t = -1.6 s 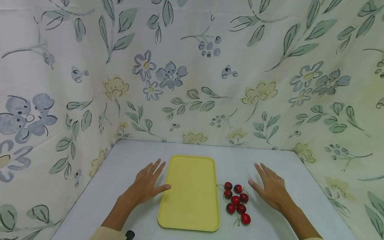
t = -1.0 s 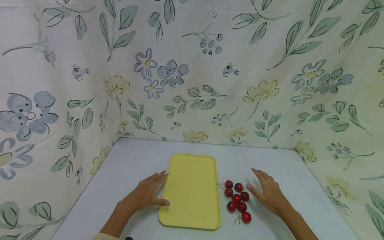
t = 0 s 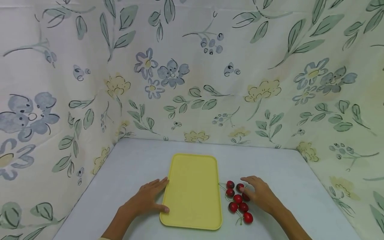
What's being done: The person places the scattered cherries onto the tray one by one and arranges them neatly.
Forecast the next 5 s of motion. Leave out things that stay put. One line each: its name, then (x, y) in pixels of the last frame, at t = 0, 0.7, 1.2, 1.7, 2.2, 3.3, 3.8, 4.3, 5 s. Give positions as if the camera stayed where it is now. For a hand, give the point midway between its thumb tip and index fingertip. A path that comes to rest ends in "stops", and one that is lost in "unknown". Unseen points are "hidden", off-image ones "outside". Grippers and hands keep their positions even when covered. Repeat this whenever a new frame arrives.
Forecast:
red cherry: (240, 187) (241, 187) (245, 183) (244, 180) (239, 182) (228, 186) (220, 186) (212, 185) (201, 185)
right hand: (240, 186) (239, 190) (243, 184) (242, 180) (237, 184) (225, 188) (217, 189) (210, 188) (198, 188)

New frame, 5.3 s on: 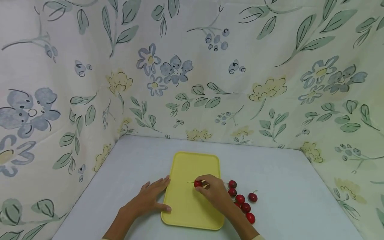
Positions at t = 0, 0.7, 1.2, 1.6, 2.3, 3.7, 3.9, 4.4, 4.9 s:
red cherry: (198, 184) (190, 184) (187, 184) stops
right hand: (195, 186) (186, 187) (183, 186) (182, 186) (184, 186) (210, 186) (215, 186) (227, 188) (239, 188)

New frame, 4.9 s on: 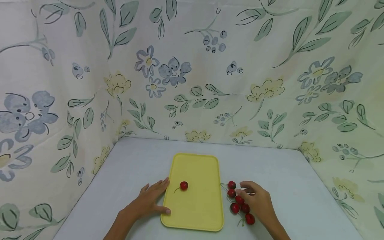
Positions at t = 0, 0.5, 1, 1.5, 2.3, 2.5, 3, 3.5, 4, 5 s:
dark red cherry: (252, 198) (252, 198) (252, 198) (252, 199) (253, 198) (253, 199) (254, 199) (255, 199) (254, 196) (238, 192)
right hand: (238, 189) (247, 190) (252, 193) (253, 195) (250, 200) (251, 199) (252, 201) (253, 201) (252, 199) (235, 193)

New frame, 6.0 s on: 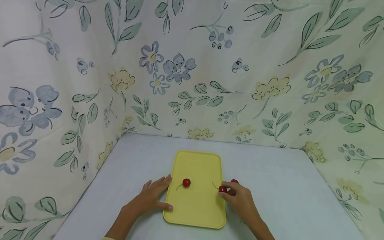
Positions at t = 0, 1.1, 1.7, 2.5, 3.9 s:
dark red cherry: (223, 190) (200, 192) (193, 192) (188, 193) (186, 193)
right hand: (220, 191) (197, 193) (189, 194) (183, 196) (191, 197)

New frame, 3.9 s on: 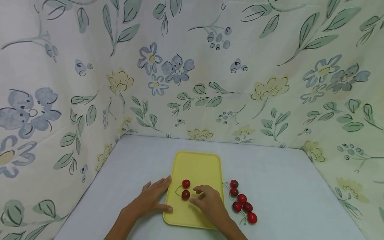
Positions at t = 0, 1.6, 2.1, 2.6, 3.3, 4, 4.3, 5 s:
right hand: (190, 197) (222, 201) (232, 202) (239, 204) (248, 209) (249, 218) stops

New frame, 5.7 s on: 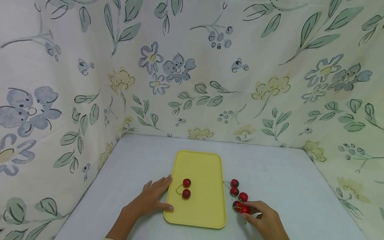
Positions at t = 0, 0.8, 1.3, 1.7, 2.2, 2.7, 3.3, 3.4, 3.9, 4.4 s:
bright red cherry: (245, 210) (229, 208) (219, 204) (210, 203) (200, 201) (193, 201) (189, 202) (188, 202) stops
right hand: (242, 212) (226, 209) (216, 206) (206, 205) (196, 204) (189, 203) (185, 205) stops

